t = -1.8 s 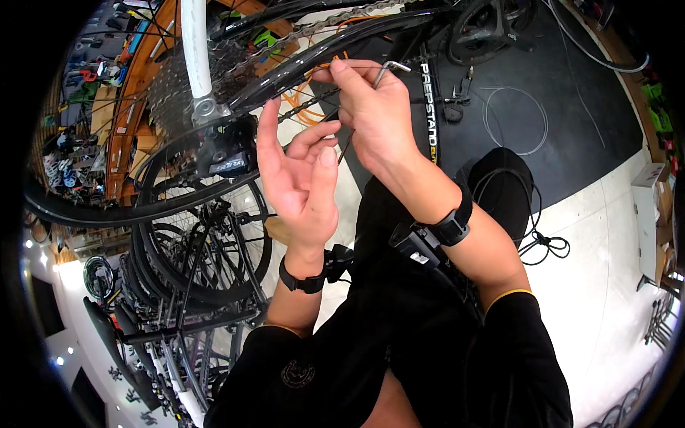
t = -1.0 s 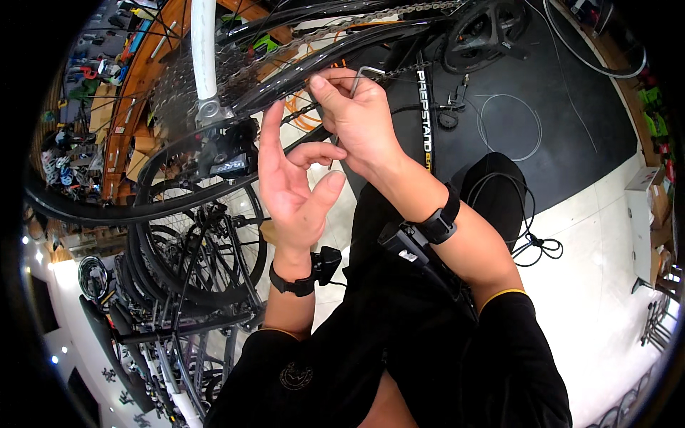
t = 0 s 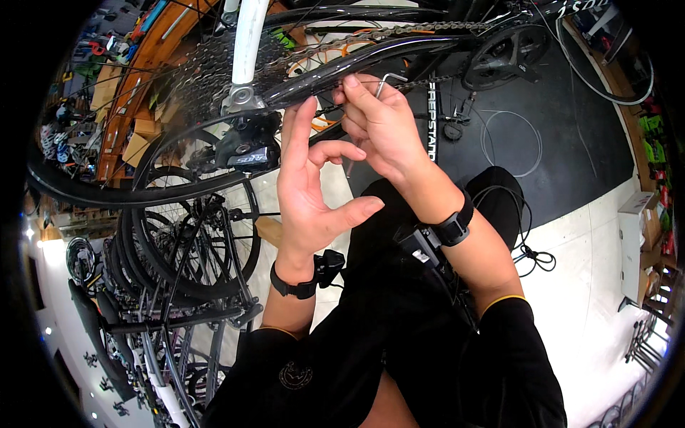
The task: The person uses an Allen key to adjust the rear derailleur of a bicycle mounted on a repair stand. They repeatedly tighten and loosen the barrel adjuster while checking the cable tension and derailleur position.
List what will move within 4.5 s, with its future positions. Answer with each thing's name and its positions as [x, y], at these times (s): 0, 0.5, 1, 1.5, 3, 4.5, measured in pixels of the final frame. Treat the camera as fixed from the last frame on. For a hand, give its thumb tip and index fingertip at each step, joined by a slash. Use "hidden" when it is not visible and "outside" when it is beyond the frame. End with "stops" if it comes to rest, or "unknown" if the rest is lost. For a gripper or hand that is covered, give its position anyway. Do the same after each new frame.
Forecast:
small silver Allen key: [372, 103] [391, 105] [388, 118] [383, 122] [380, 130] [374, 134]
thin inner shift cable: [330, 89] [340, 82] [348, 80] [345, 80] [352, 79] [344, 81]
left hand: [379, 201]/[312, 101] [387, 187]/[313, 94] [382, 179]/[319, 93] [379, 182]/[316, 96] stops
right hand: [351, 77]/[340, 92] [373, 70]/[363, 76] [379, 71]/[369, 81] [377, 68]/[365, 78] [379, 71]/[367, 80] [370, 73]/[360, 86]

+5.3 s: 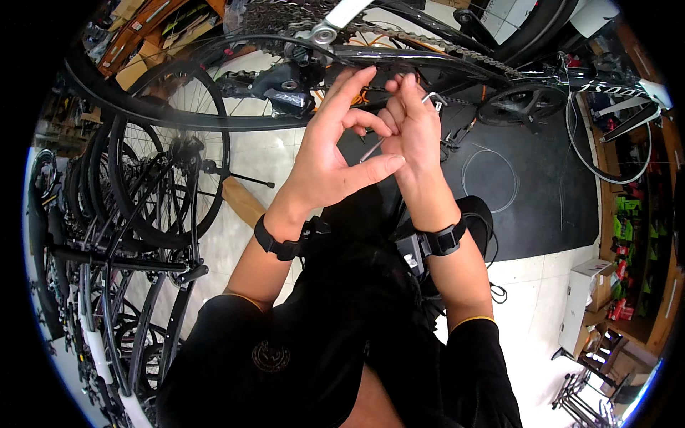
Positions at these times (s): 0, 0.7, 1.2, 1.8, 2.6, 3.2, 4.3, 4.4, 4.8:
small silver Allen key: [396, 126] [403, 132] [409, 120] [415, 115] [404, 119] [393, 127] [403, 126] [401, 127] [397, 127]
black shift cable housing: [270, 37] [270, 37] [270, 37] [270, 37] [270, 37] [263, 44] [269, 39] [263, 40] [246, 40]
thin inner shift cable: [387, 73] [401, 74] [403, 69] [392, 72] [396, 71] [389, 71] [399, 72] [396, 72] [388, 72]
left hand: [395, 165]/[370, 71] [400, 167]/[378, 74] [404, 170]/[379, 71] [402, 168]/[376, 72] [402, 170]/[381, 83] [217, 97]/[210, 80] [214, 81]/[211, 71] [205, 82]/[202, 71] [182, 107]/[180, 91]
right hand: [414, 76]/[397, 83] [431, 75]/[414, 75] [430, 68]/[417, 72] [414, 73]/[402, 72] [408, 73]/[393, 74] [408, 71]/[401, 68] [420, 72]/[412, 73] [419, 74]/[411, 73] [411, 70]/[401, 72]

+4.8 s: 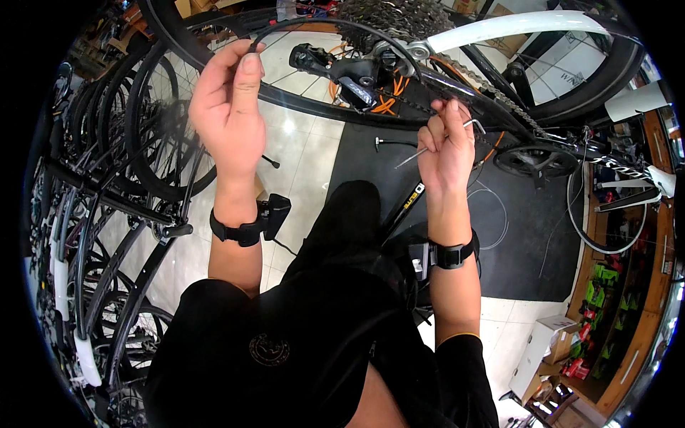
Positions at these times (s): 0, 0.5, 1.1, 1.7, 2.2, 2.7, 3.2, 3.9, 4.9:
small silver Allen key: [430, 148] [393, 134] [343, 33] [354, 3] [339, 16] [381, 18] [367, 47] [364, 27] [301, 53]
black shift cable housing: [337, 21] [341, 34] outside outside [396, 6] outside outside outside [356, 16]
thin inner shift cable: [439, 97] [285, 162] [270, 75] [302, 66] [308, 80] [296, 12] [302, 50] [311, 54] hidden
left hand: [251, 58]/[252, 42] [278, 139]/[281, 127] [303, 104]/[297, 100] [300, 93]/[308, 69] [306, 97]/[312, 80] [319, 89]/[315, 58] [330, 95]/[323, 61] [341, 99]/[337, 70] [340, 96]/[340, 78]
right hand: [459, 103]/[450, 101] [307, 163]/[310, 122] [273, 76]/[285, 63] [289, 30]/[291, 34] [295, 51]/[298, 49] [315, 24]/[307, 14] [312, 46]/[306, 40] [314, 36]/[314, 28] [290, 48]/[294, 41]

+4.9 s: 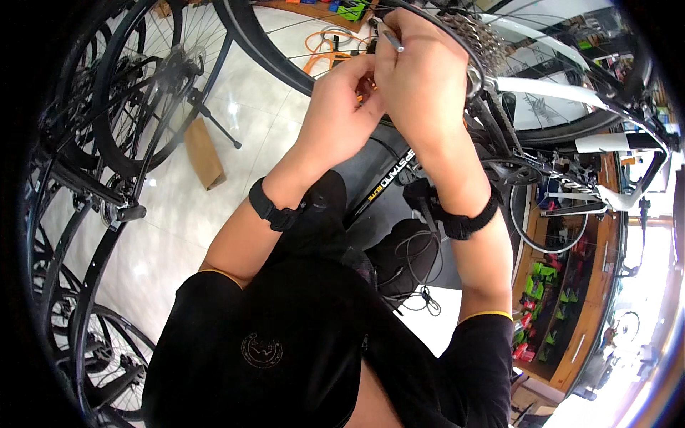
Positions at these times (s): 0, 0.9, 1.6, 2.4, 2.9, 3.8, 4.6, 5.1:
small silver Allen key: [390, 37] [430, 42] [470, 52] [385, 30] [603, 129] [430, 159] [433, 145] [445, 147]
black shift cable housing: [449, 30] [463, 47] hidden hidden [464, 43] stops
thin inner shift cable: hidden [374, 73] [370, 85] [356, 115] [335, 144] [373, 86] [397, 109] [413, 118]
left hand: [391, 89]/[392, 71] [391, 81]/[389, 69] [364, 99]/[359, 97] [349, 152]/[346, 151] [318, 182]/[315, 183] [380, 96]/[373, 82] [397, 112]/[393, 114] [414, 123]/[418, 127]
right hand: [382, 28]/[386, 23] [393, 39]/[399, 43] [454, 40]/[457, 21] [427, 33]/[418, 30] [542, 104]/[544, 81] [409, 154]/[410, 145] [405, 117]/[429, 103] [417, 134]/[436, 107]

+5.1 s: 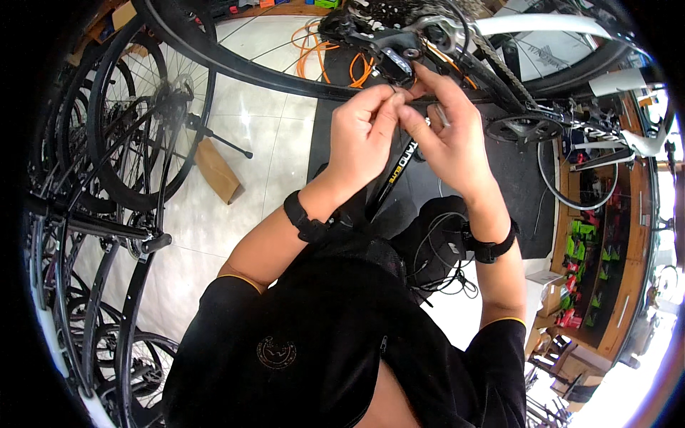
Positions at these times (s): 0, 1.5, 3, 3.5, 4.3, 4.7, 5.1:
small silver Allen key: [441, 116] [357, 148] [432, 261] [529, 265] [554, 397] [598, 364] [627, 308]
thin inner shift cable: [398, 91] [388, 95] [383, 97] hidden hidden hidden hidden
left hand: [401, 97]/[408, 100] [398, 106]/[403, 95] [395, 108]/[404, 104] [324, 144]/[309, 106] [362, 245]/[363, 239] [517, 257]/[508, 256] [555, 233]/[553, 229]
right hand: [407, 107]/[420, 73] [338, 235]/[345, 217] [449, 260]/[450, 241] [532, 272]/[537, 262] [558, 398]/[552, 400] [597, 370]/[592, 370] [639, 302]/[634, 307]

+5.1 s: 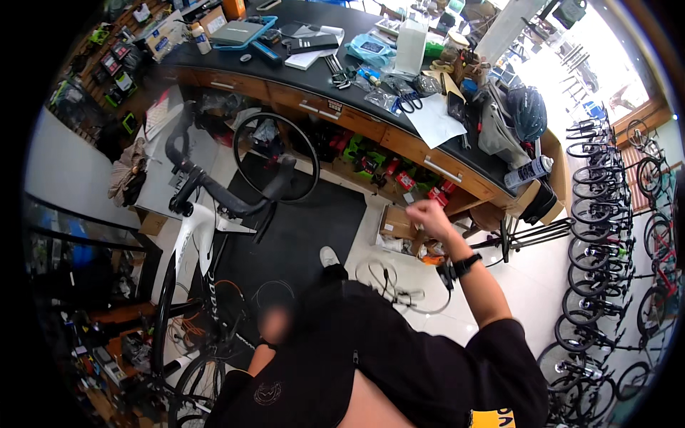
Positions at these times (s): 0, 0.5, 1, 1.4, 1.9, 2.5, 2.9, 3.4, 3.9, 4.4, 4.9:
small silver Allen key: [413, 218] [395, 116] hidden hidden hidden hidden hidden hidden hidden hidden hidden
larger silver Allen key: hidden hidden hidden [344, 95] [307, 203] outside outside outside [261, 425] [265, 411] [227, 404]
left hand: [289, 317]/[289, 311] [283, 311]/[281, 306] [325, 310]/[325, 312] [349, 321]/[345, 324] [355, 347]/[352, 348] outside outside outside [240, 417]/[235, 413] [225, 404]/[225, 402] [227, 408]/[227, 406]
right hand: [408, 210]/[412, 217] [396, 115]/[399, 115] [343, 92]/[342, 92] [354, 100]/[354, 98] [356, 127]/[355, 123] [262, 423]/[257, 423] outside outside [263, 419]/[259, 421] [264, 405]/[261, 407] [230, 402]/[223, 402]

